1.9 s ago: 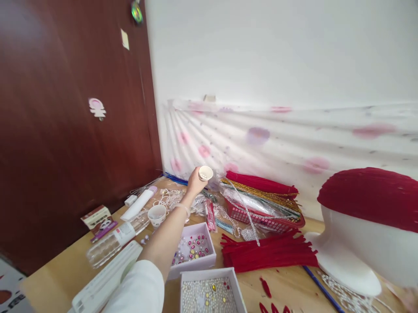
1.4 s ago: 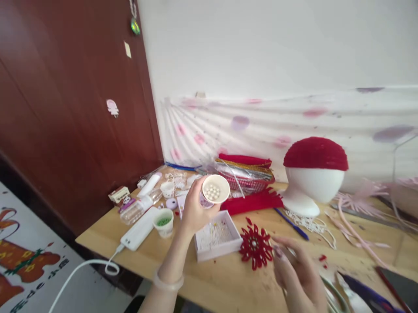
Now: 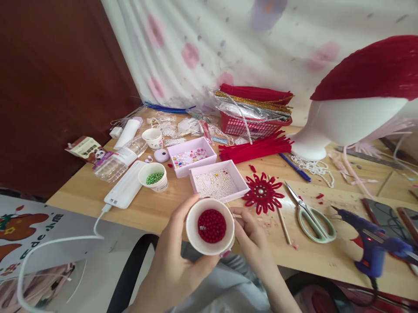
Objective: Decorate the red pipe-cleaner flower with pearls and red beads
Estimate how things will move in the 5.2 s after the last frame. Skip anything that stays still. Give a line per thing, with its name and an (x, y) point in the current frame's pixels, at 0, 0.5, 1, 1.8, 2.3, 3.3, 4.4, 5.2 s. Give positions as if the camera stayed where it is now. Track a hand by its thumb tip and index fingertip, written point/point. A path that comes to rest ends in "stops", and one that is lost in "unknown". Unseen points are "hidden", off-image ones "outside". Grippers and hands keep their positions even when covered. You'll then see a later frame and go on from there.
paper cup of red beads: (210, 227) (221, 228) (228, 229) (252, 221) stops
red pipe-cleaner flower: (263, 193) (263, 193) (263, 193) (270, 202) (279, 208) (281, 224) (279, 225) (269, 195)
thin silver wire: hidden hidden hidden hidden hidden (332, 198) (321, 202) (322, 209)
left hand: (214, 241)/(196, 197) (221, 247)/(220, 210) (213, 217)/(214, 229) (223, 215)/(224, 226) (239, 210)/(236, 220) (261, 184)/(271, 172) (258, 190)/(266, 191) (248, 192)/(251, 198)
right hand: (230, 215)/(224, 216) (286, 212)/(284, 211) (281, 187)/(277, 189) (293, 198)/(285, 197) (303, 204)/(295, 206) (318, 208)/(299, 206) (309, 209)/(295, 208) (330, 208)/(316, 209)

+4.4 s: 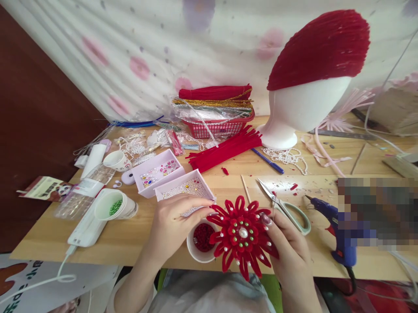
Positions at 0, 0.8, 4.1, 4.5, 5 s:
paper cup of red beads: (202, 242) (202, 242) (206, 231) (201, 229) (212, 237)
red pipe-cleaner flower: (242, 235) (236, 199) stops
left hand: (208, 205)/(214, 207) (196, 211)/(200, 217) (204, 235)/(204, 244) (218, 207)/(204, 237) (221, 212)/(212, 225)
right hand: (263, 216)/(254, 214) (283, 210)/(277, 210) (198, 244)/(200, 225) (199, 244)/(205, 234) (202, 241)/(210, 234)

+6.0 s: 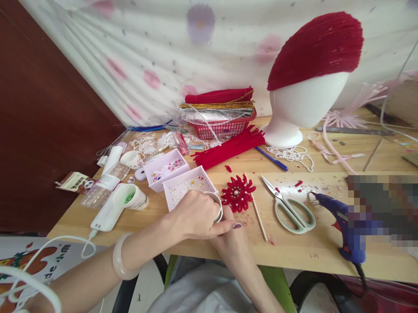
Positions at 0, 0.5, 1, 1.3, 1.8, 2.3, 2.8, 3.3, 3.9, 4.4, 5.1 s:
paper cup of red beads: (216, 208) (213, 215) (210, 218) (178, 227) (147, 211) (143, 203) stops
thin silver wire: hidden hidden hidden hidden hidden hidden (172, 259) (263, 206) (222, 209) (203, 201) (205, 207)
handful of red beads: hidden hidden (169, 198) (124, 210) (83, 238) (90, 241) (120, 231) (187, 201) (199, 194) (200, 193) (199, 196)
left hand: (235, 222)/(210, 220) (208, 177)/(199, 206) (170, 181)/(163, 194) (126, 194)/(114, 197) (81, 223)/(82, 209) (82, 225)/(98, 206) (119, 212)/(134, 193) (185, 184)/(194, 171) (201, 178)/(208, 168) (201, 179)/(205, 168) (204, 181)/(206, 172)
right hand: (209, 225)/(212, 214) (206, 227)/(211, 216) (203, 229)/(209, 210) (161, 248)/(172, 219) (136, 221)/(150, 216) (130, 223)/(153, 200) (176, 221)/(169, 220) (303, 239)/(271, 237) (218, 193)/(212, 222) (213, 190)/(213, 217) (214, 194)/(216, 223)

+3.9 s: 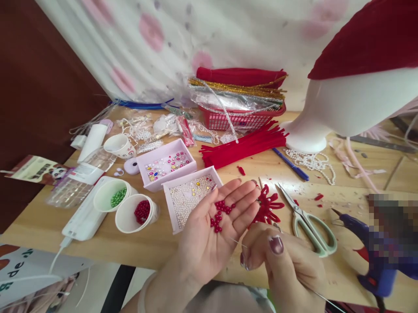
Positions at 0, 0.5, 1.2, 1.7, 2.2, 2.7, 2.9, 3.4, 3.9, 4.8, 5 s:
thin silver wire: (274, 265) (231, 234) (235, 244) (234, 253) (283, 278) (302, 267) (306, 270) (309, 256) (318, 251) (287, 251) (283, 260)
handful of red beads: (220, 216) (220, 213) (223, 222) (223, 226) hidden hidden hidden hidden hidden hidden hidden
left hand: (219, 189)/(237, 182) (218, 189)/(232, 181) (224, 195)/(240, 193) (223, 197)/(240, 199) (215, 197)/(218, 207) (254, 216)/(226, 248) (250, 221)/(226, 251) (244, 231)/(263, 225) (224, 221)/(240, 215) (246, 210)/(255, 223) (246, 213)/(241, 230)
right hand: (267, 237)/(251, 275) (250, 222)/(248, 262) (252, 229)/(254, 273) (250, 238)/(254, 284) (280, 234)/(266, 286) (276, 218)/(270, 271) (277, 219)/(275, 272) (290, 216)/(291, 267) (287, 206)/(297, 253) (310, 245)/(271, 273) (264, 223)/(252, 232)

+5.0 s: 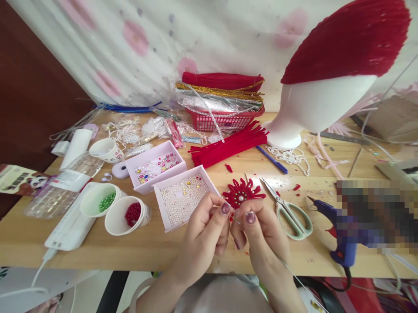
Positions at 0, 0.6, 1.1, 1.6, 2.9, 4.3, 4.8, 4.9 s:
thin silver wire: (261, 239) (264, 247) (263, 248) (276, 253) (236, 244) (254, 248) stops
left hand: (229, 203)/(227, 219) (228, 208)/(224, 226) (225, 204)/(221, 223) (209, 191)/(212, 195) (215, 199)/(233, 187) (214, 197)/(230, 186) stops
right hand: (246, 210)/(237, 220) (243, 216)/(244, 244) (257, 228)/(244, 251) (330, 277)/(255, 252) (250, 243)/(238, 265) (261, 232)/(250, 261) (254, 229)/(245, 258) (252, 227)/(244, 256)

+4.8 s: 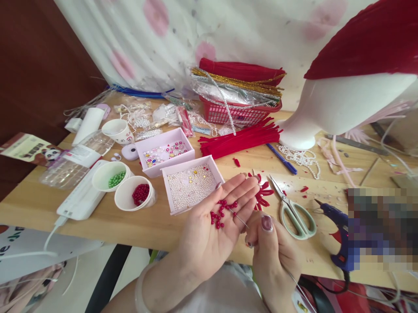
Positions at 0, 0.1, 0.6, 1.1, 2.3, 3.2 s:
right hand: (262, 219)/(250, 246) (260, 218)/(249, 244) (264, 216)/(249, 241) (272, 205)/(260, 240) (259, 209)/(246, 236) (258, 212)/(246, 238)

